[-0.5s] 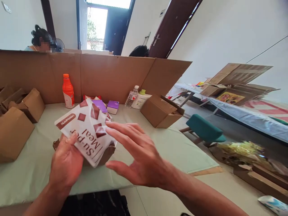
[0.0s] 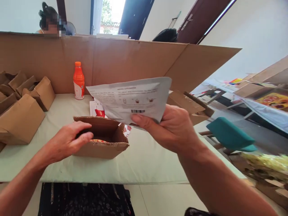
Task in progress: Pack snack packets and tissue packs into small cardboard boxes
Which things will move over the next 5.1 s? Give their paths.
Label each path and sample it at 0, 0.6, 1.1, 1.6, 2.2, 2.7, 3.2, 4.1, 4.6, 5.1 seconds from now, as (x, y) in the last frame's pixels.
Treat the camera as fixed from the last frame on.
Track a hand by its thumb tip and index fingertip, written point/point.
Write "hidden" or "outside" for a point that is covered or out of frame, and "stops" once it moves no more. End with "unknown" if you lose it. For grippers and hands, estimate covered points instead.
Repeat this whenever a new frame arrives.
small cardboard box: (100, 139) (101, 140) (97, 136) (92, 138) (101, 139) (100, 141) (93, 143) (102, 137) (99, 140) (100, 142)
white Super Meal pouch: (133, 101) (87, 138) (102, 141) stops
white Super Meal pouch: (115, 114) (115, 114) (115, 114) (114, 115) (166, 116) (90, 139) (100, 137) stops
white Super Meal pouch: (126, 130) (126, 130) (126, 130) (126, 130) (126, 130) (126, 130) (126, 130) (133, 142) (138, 146) (114, 140)
left hand: (93, 136)/(93, 132) (81, 150)/(85, 153) (87, 146)/(94, 139) (88, 147)/(96, 144) (88, 154)/(91, 152) (88, 159)/(92, 151) (78, 157)/(93, 145) (87, 154)/(96, 138) (83, 157)/(94, 152) (84, 159)/(95, 151)
right hand: (129, 116)/(124, 116) (95, 140)/(95, 141) (123, 124)/(114, 126) (124, 126)/(114, 117) (166, 116)/(163, 117) (99, 136)/(95, 139) (128, 125)/(119, 118) (128, 137)/(120, 131) (133, 140)/(131, 137) unknown

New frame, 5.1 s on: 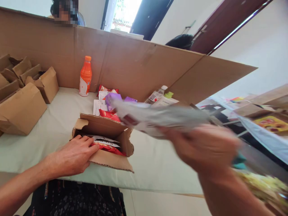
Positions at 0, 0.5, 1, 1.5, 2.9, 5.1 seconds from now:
small cardboard box: (104, 142) (99, 138) (104, 135) (103, 135) (101, 139) (241, 155)
white Super Meal pouch: (115, 141) (89, 132) (100, 132) (100, 132) (100, 132) hidden
left hand: (86, 157)/(97, 150) (84, 155)/(96, 147) (74, 148)/(77, 127) (81, 132)/(81, 118) (70, 137)/(74, 124) (129, 161)/(134, 153)

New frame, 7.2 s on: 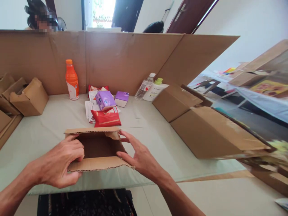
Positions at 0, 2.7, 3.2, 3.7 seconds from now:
small taped cardboard box: (97, 150) (97, 144) (100, 143) (95, 152)
purple tissue pack: (105, 100) hidden (123, 116) (110, 128)
left hand: (74, 166)/(76, 167) (71, 159)/(74, 163) (72, 161)/(75, 165) (71, 164)/(75, 164)

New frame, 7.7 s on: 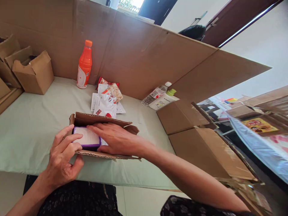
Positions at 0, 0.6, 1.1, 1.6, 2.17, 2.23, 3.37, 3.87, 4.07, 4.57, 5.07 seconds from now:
small taped cardboard box: (103, 137) (103, 137) (103, 136) (105, 135) (104, 136) (104, 137) (104, 121) (174, 113) (174, 110) (170, 114) (170, 114)
purple tissue pack: (106, 143) (109, 142) (115, 142) (115, 142) hidden hidden hidden hidden hidden hidden hidden
red snack bag: (108, 115) (108, 115) (108, 115) (108, 115) (108, 115) (108, 115) (108, 115) (108, 115) (108, 115) (109, 132) (102, 127)
small open cardboard box: (35, 73) (35, 73) (35, 73) (35, 73) (35, 73) (35, 73) (35, 73) (35, 73) (35, 73) (35, 73) (50, 90)
left hand: (77, 150)/(82, 153) (77, 149)/(82, 148) (75, 149)/(72, 132) (77, 148)/(82, 138) (80, 138)/(85, 126) (80, 138)/(87, 131) unknown
right hand: (99, 147)/(88, 129) (100, 140)/(93, 127) (147, 129)/(139, 127) (122, 135)/(115, 130) (124, 154)/(117, 129) (119, 159)/(114, 132) (134, 141)/(124, 136) (178, 115)/(177, 112) (179, 110)/(179, 108) (115, 137)/(116, 129) (107, 135)/(109, 127)

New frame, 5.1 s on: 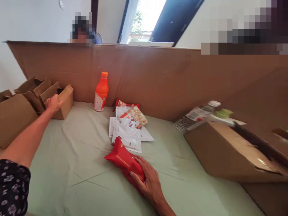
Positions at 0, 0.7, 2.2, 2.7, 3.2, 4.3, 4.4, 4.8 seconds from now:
red snack bag: (126, 162) (169, 185) outside outside outside (184, 186) (183, 176) (98, 167)
small open cardboard box: (75, 121) (110, 180) (111, 166) (111, 166) (111, 166) (111, 166) (109, 177) (104, 172)
right hand: (133, 172)/(134, 160) (177, 189)/(174, 179) (227, 213)/(205, 193) outside outside unknown

